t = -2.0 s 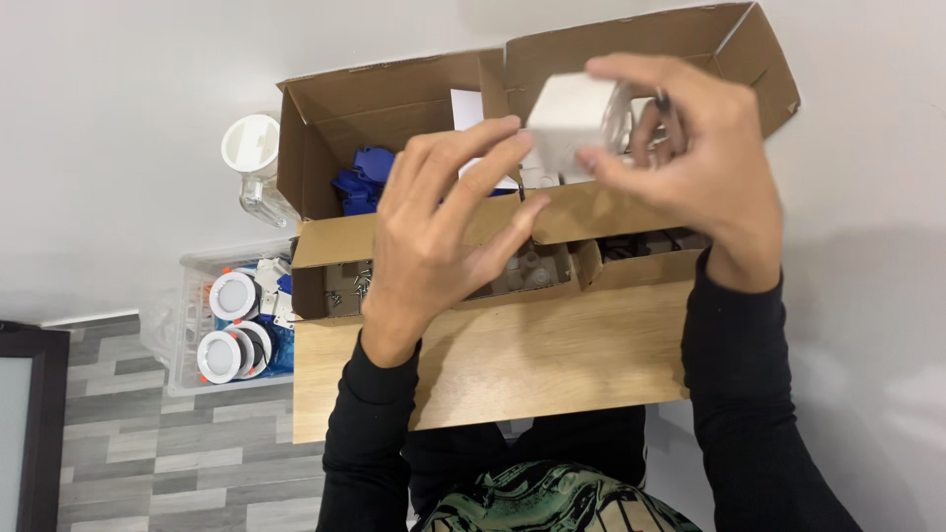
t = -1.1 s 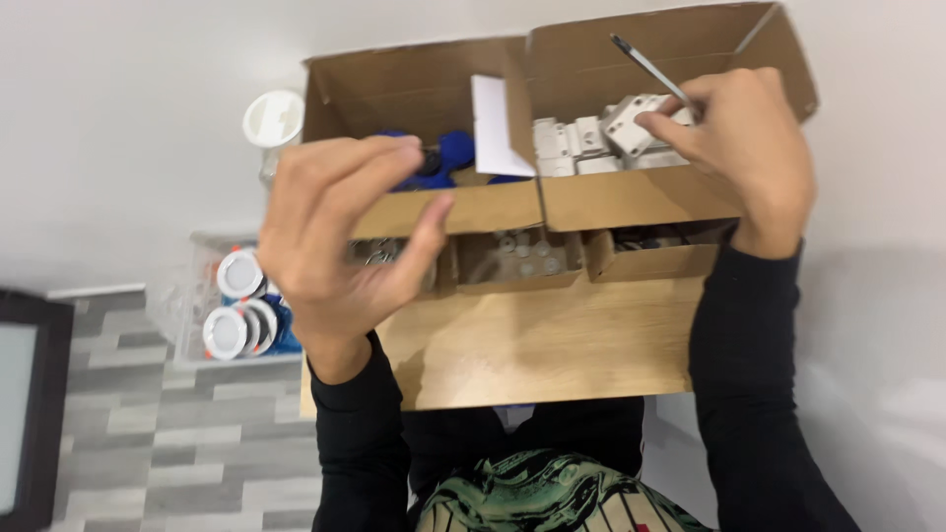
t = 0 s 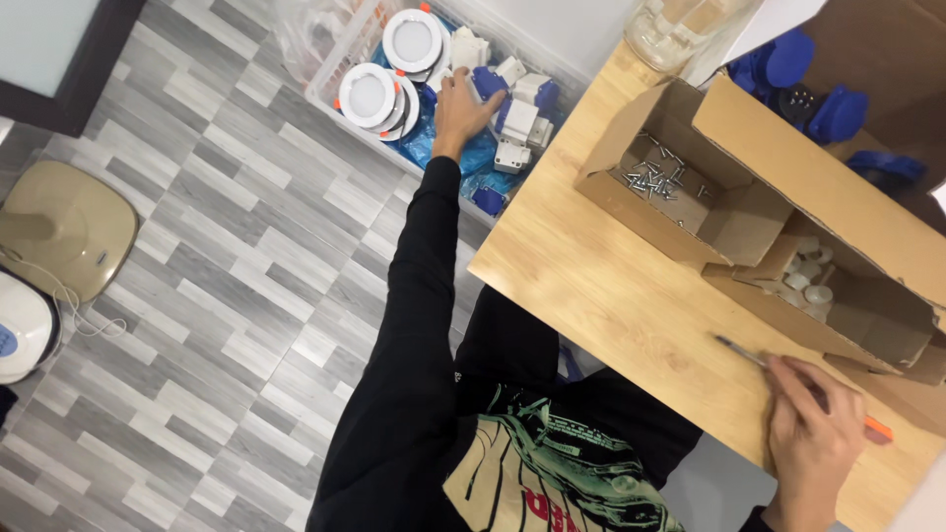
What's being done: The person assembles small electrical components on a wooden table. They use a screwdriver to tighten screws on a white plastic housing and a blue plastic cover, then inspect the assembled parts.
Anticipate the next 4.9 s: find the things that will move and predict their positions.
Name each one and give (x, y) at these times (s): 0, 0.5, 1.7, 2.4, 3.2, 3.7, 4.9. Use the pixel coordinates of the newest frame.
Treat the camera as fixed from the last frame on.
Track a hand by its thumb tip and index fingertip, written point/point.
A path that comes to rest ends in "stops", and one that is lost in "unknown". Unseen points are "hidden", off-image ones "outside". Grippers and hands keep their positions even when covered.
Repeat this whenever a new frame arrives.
orange-handled screwdriver: (801, 386) (819, 381) (827, 374) stops
white socket housing with blue cover: (485, 89) (482, 89) (717, 364) (765, 387) (751, 384) (752, 381) (759, 384)
left hand: (504, 92)/(466, 69) (505, 97)/(470, 72) (736, 395)/(767, 344) (785, 392)/(807, 384) (769, 395)/(792, 394) (778, 392)/(781, 380) (775, 386)/(787, 393)
right hand: (777, 366)/(772, 357) (803, 355)/(790, 358) (722, 390)/(769, 361) (774, 412)/(816, 378) (737, 401)/(779, 365) (738, 396)/(779, 363) (734, 393)/(776, 361)

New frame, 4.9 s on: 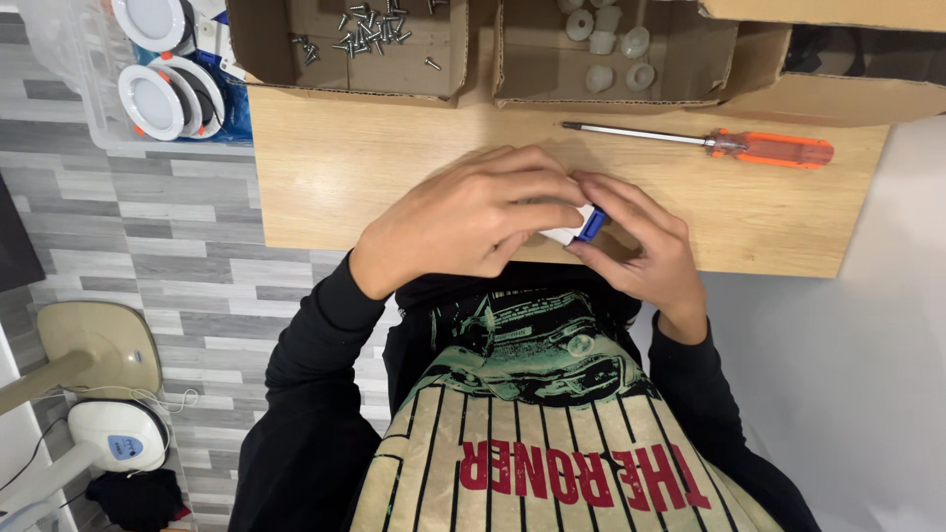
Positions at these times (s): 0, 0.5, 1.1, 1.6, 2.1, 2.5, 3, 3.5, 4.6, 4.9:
orange-handled screwdriver: (698, 140) (698, 140) (698, 140) (698, 140) (698, 140) (698, 140) (700, 145) (726, 206) (708, 263) (698, 269)
white socket housing with blue cover: (569, 220) (571, 222) (567, 217) (559, 210) (563, 213) (563, 226) (565, 222) (544, 215) stops
translucent white threaded cap: hidden hidden (551, 194) hidden hidden hidden (576, 80) stops
left hand: (560, 225)/(574, 226) (564, 238)/(596, 203) (572, 211)/(560, 185) (566, 99)/(546, 85) (682, 143)/(609, 46) (651, 214)/(660, 94) (594, 281)/(599, 223) (552, 238)/(575, 205) stops
right hand: (561, 238)/(579, 182) (568, 247)/(589, 184) (565, 246)/(586, 184) (566, 247)/(585, 182) (570, 247)/(591, 185) (604, 251)/(625, 195) (758, 162)/(778, 134) (804, 248)/(828, 228) (809, 270)/(795, 264) (779, 283)/(770, 263)

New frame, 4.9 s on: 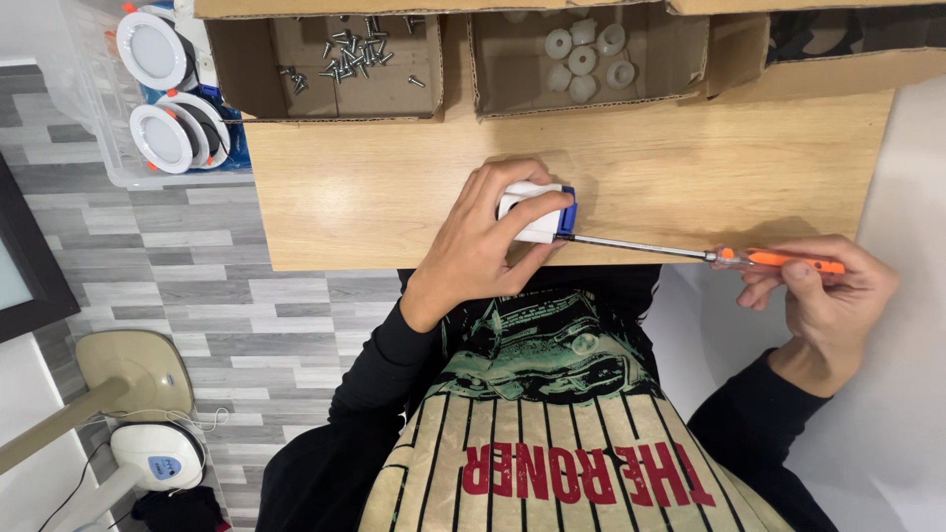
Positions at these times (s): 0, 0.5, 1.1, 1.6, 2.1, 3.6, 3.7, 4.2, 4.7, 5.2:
right hand: (788, 264)/(779, 245) (765, 280)/(793, 249) (770, 267)/(790, 248) (758, 250)/(759, 234) (767, 286)/(771, 228) (779, 269)/(785, 221) (799, 231)/(769, 224) (774, 273)/(796, 258) (789, 239)/(769, 233) (764, 266)/(793, 246)

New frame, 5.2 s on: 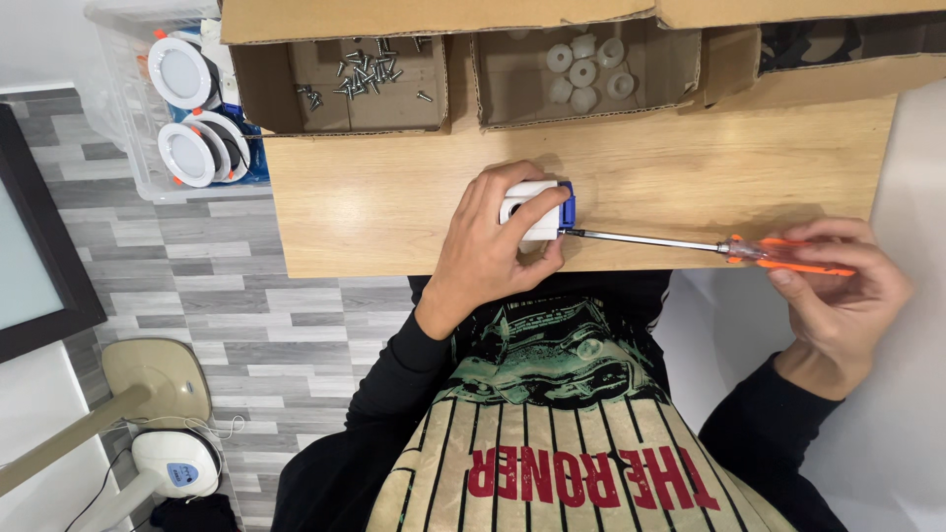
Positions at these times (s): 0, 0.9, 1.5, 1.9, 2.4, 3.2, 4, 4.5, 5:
orange-handled screwdriver: (715, 247) (708, 253) (716, 255) (722, 245) (736, 237) (800, 203) (742, 228) (726, 236) (719, 239)
left hand: (559, 231)/(561, 191) (558, 232)/(563, 191) (566, 236)/(560, 190) (586, 252)/(570, 200) (587, 222)/(590, 200) (498, 176)/(487, 163) (555, 231)/(553, 195) (559, 235)/(569, 194) (565, 234)/(571, 195)
right hand: (771, 271)/(801, 250) (804, 237)/(767, 241) (774, 285)/(807, 290) (785, 280)/(820, 283) (808, 274)/(847, 288) (883, 242)/(901, 229) (851, 240)/(856, 231) (827, 248)/(831, 236) (815, 247)/(815, 233)

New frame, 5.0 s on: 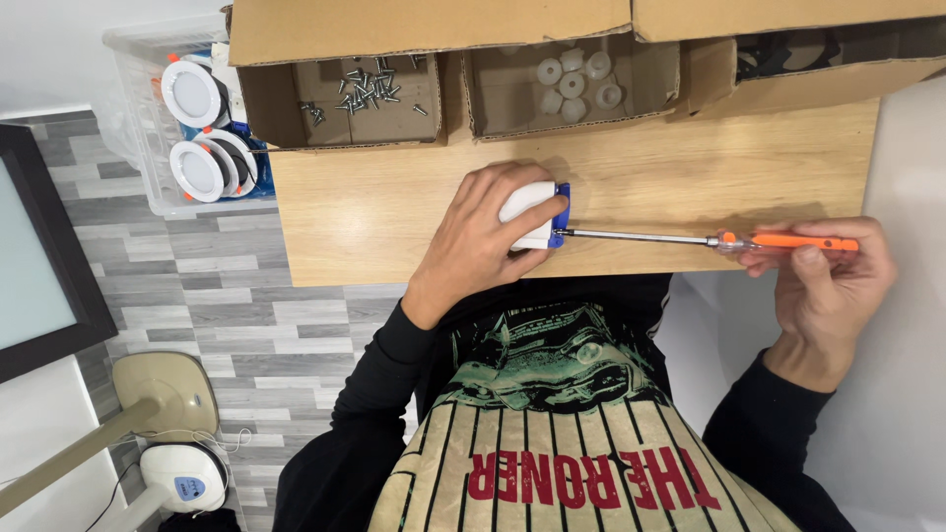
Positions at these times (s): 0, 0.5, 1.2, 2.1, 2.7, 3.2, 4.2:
orange-handled screwdriver: (709, 241) (698, 256) stops
right hand: (802, 246)/(803, 233) (786, 245)/(759, 293) (757, 270)/(748, 245) (753, 266)/(754, 248) (764, 240)/(755, 235) (753, 274)/(770, 237) (772, 232)/(754, 242)

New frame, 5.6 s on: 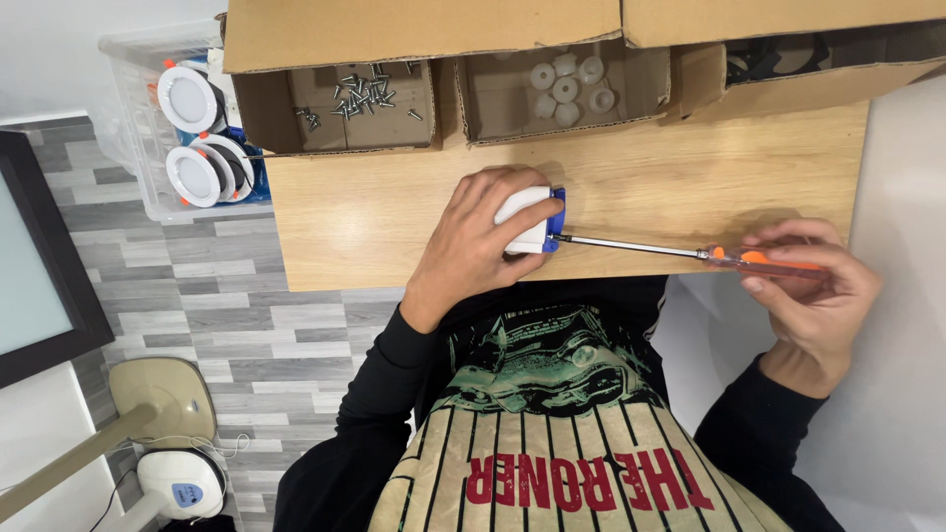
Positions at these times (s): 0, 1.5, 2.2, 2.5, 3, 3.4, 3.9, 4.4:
orange-handled screwdriver: (696, 253) (696, 252) (701, 249) (696, 249) (699, 250) (702, 250) (710, 253) (716, 236)
small metal screw: (554, 236) (554, 237) (555, 237) (554, 237) (554, 238) (555, 236) (562, 239) (398, 142)
left hand: (552, 241)/(555, 203) (551, 243)/(557, 203) (554, 243)/(557, 203) (558, 256)/(558, 205) (551, 237)/(553, 205) (555, 236)/(553, 205) (564, 239)/(556, 235) (400, 149)/(382, 154)
right hand: (742, 281)/(771, 257) (742, 274)/(767, 247) (750, 271)/(780, 247) (779, 242)/(759, 225) (758, 265)/(772, 252) (761, 272)/(777, 267) (777, 275)/(794, 269) (778, 276)/(797, 256)

